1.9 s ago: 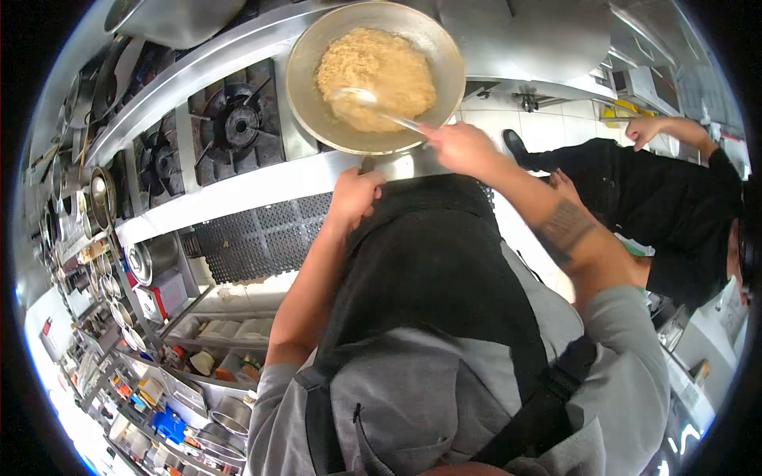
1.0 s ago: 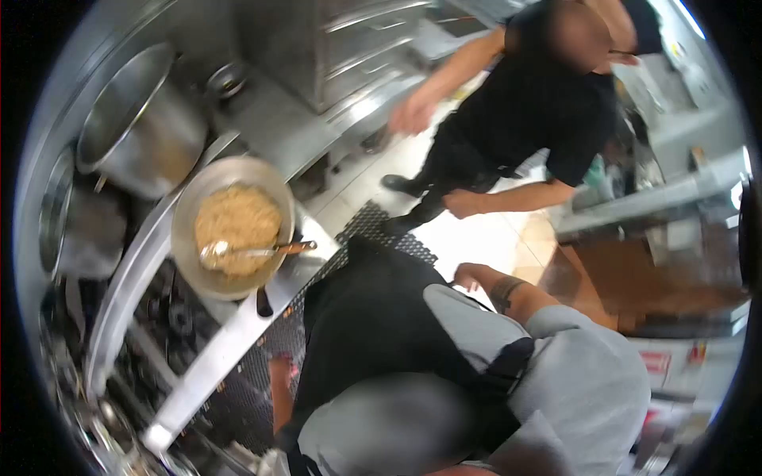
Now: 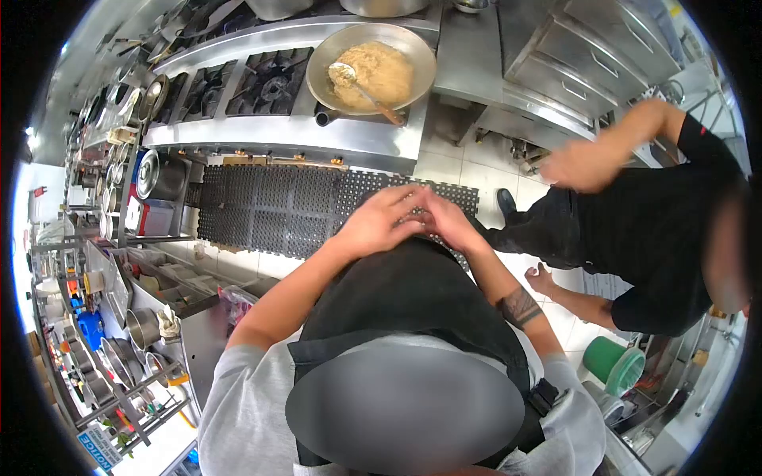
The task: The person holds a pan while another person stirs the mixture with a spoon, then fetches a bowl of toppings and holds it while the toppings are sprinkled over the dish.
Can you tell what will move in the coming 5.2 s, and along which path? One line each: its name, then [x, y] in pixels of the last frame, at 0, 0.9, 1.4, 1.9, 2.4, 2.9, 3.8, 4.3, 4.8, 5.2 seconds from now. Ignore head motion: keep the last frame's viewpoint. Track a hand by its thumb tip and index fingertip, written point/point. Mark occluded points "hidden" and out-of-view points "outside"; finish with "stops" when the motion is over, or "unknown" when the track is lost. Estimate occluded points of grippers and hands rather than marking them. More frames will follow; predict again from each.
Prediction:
long metal spoon: [367, 94] [355, 82] [377, 79] [394, 81] [408, 61] [381, 72] [392, 80] [388, 87] [361, 82] [402, 70]
left hand: [414, 228]/[418, 197] [331, 104]/[334, 120] [336, 113]/[333, 119] [338, 111]/[334, 117] [339, 116]/[334, 118] [345, 115]/[341, 116] [343, 118]/[340, 117] [346, 112]/[343, 112] stops
right hand: [428, 192]/[411, 197] [374, 98]/[372, 91] [381, 87]/[380, 84] [419, 87]/[411, 81] [423, 75]/[424, 75] [382, 79]/[382, 75] [422, 90]/[410, 81] [401, 98]/[400, 92] [369, 92]/[369, 91] [408, 83]/[407, 81]

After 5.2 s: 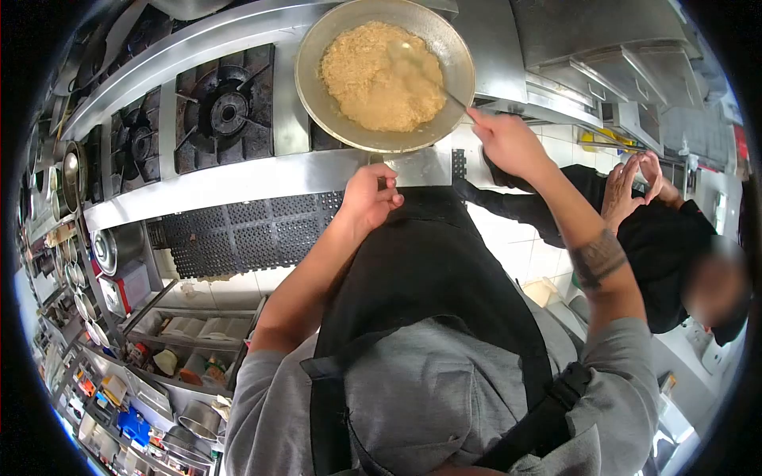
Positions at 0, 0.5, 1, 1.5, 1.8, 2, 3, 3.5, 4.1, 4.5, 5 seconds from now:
metal frying pan of risotto: [385, 75] [392, 76] [391, 76] [387, 76] [386, 81] [385, 79] [386, 83] [401, 89] [403, 84] [402, 84] [396, 83]
long metal spoon: [444, 92] [468, 133] [449, 77] [427, 116] [379, 128] [394, 127] [431, 96] [485, 98] [505, 94] [420, 60] [477, 95]
left hand: [392, 173]/[386, 173] [390, 173]/[385, 171] [387, 171]/[380, 170] [393, 173]/[389, 172] [396, 175]/[391, 172] [392, 176]/[385, 172] [373, 172]/[367, 170] [324, 143]/[321, 149] [319, 139]/[320, 145] [323, 142]/[327, 149] [328, 145]/[328, 151]
right hand: [475, 134]/[465, 122] [512, 163]/[501, 152] [476, 109]/[472, 102] [452, 160]/[447, 144] [407, 165]/[401, 152] [418, 153]/[409, 139] [489, 121]/[470, 106] [556, 113]/[524, 98] [563, 112]/[543, 93] [477, 86]/[460, 68] [513, 122]/[501, 108]

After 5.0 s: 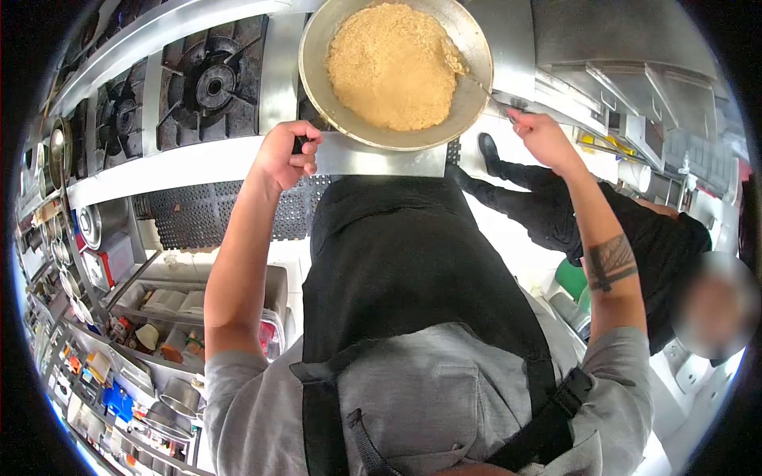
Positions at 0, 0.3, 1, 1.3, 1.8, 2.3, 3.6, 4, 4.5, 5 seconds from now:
long metal spoon: [483, 88] [392, 55] [470, 63] [450, 61] [432, 109] [474, 56] [474, 110] [467, 104] [449, 120] [446, 106]
left hand: [314, 130]/[314, 137] [317, 135]/[317, 140] [317, 133]/[317, 141] [291, 102]/[285, 109] [271, 46]/[254, 50] [271, 46]/[257, 51] [278, 74]/[260, 81] [328, 147]/[308, 151] [348, 160]/[329, 160] [350, 169]/[341, 145]
right hand: [518, 122]/[507, 105] [426, 87]/[417, 69] [524, 106]/[514, 88] [493, 94]/[500, 97] [499, 134]/[469, 112] [548, 71]/[522, 56] [497, 159]/[498, 137] [492, 161]/[487, 131] [465, 166]/[458, 145] [444, 137]/[443, 112]

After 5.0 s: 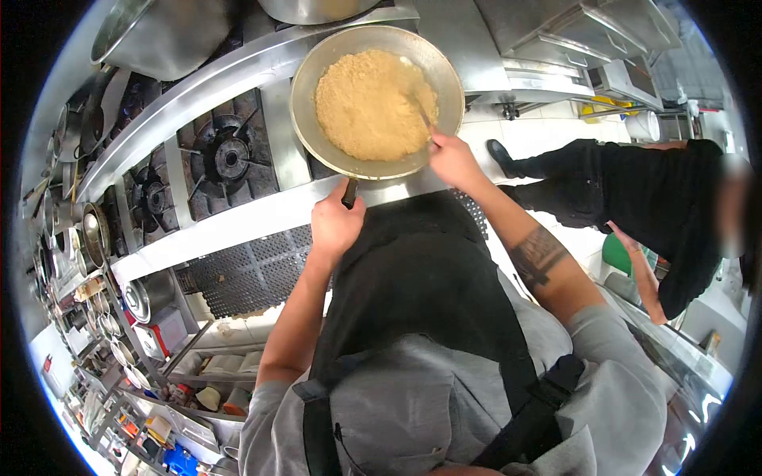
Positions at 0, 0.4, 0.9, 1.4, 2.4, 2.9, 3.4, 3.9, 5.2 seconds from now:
metal frying pan of risotto: [377, 102] [378, 100] [381, 99] [377, 97] [395, 101] [395, 101] [395, 101] [376, 97] [372, 94]
long metal spoon: [426, 120] [365, 137] [444, 68] [436, 114] [519, 106] [408, 142] [426, 136] [449, 129] [413, 145]
left hand: [358, 197]/[347, 180] [363, 196]/[350, 181] [362, 197]/[351, 179] [366, 197]/[354, 181] [209, 194]/[201, 192] [289, 120]/[283, 120] [326, 144]/[313, 142] [373, 198]/[352, 188] [376, 194]/[362, 184]
right hand: [434, 147]/[427, 127] [417, 169]/[399, 150] [487, 107]/[473, 88] [478, 147]/[461, 125] [566, 121]/[563, 115] [414, 182]/[425, 193] [432, 171]/[433, 175] [495, 169]/[478, 143] [446, 177]/[431, 163]

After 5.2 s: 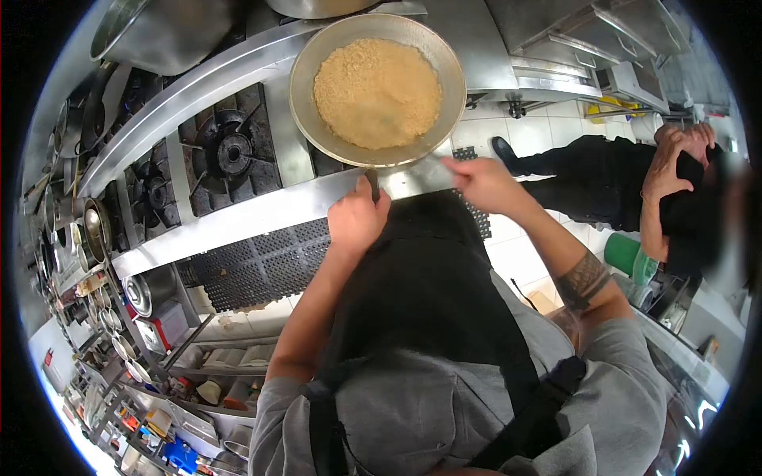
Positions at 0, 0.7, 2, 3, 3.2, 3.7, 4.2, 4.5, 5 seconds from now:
long metal spoon: [419, 144] [445, 96] [434, 139] [479, 102] [419, 121] [442, 77] [448, 104] [425, 161] [436, 138]
left hand: [380, 193]/[366, 183] [380, 191]/[364, 187] [320, 177]/[309, 164] [279, 133]/[274, 119] [280, 134]/[275, 120] [291, 147]/[282, 136] [353, 185]/[336, 177] stops
right hand: [452, 178]/[437, 162] [484, 138]/[474, 120] [496, 145]/[468, 139] [538, 120]/[510, 102] [487, 131]/[457, 115] [475, 107]/[469, 99] [464, 145]/[462, 145] [472, 184]/[463, 173] [464, 172]/[464, 182]

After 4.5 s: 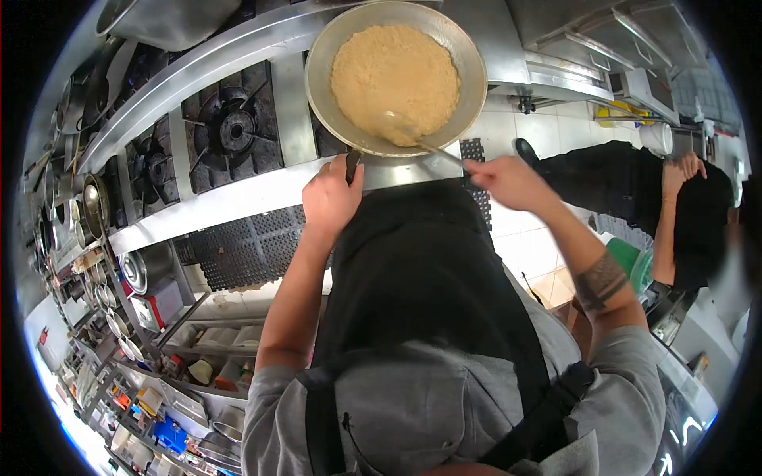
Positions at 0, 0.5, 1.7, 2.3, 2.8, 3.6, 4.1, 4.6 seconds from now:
metal frying pan of risotto: [395, 79] [393, 80] [393, 83] [388, 89] [383, 97] [362, 122] [347, 125] [345, 121]
long metal spoon: [431, 148] [445, 125] [477, 96] [444, 151] [428, 134] [441, 150] [356, 152] [356, 143]
left hand: [359, 169]/[343, 160] [359, 169]/[343, 161] [364, 170]/[348, 168] [382, 182]/[365, 186] [399, 187]/[383, 186] [359, 217]/[347, 216] [312, 200]/[305, 199] [315, 198]/[307, 199]
right hand: [478, 174]/[469, 163] [471, 162]/[470, 171] [526, 139]/[508, 115] [469, 193]/[465, 181] [463, 164]/[457, 145] [452, 159]/[463, 174] [379, 183]/[394, 182] [382, 182]/[393, 182]

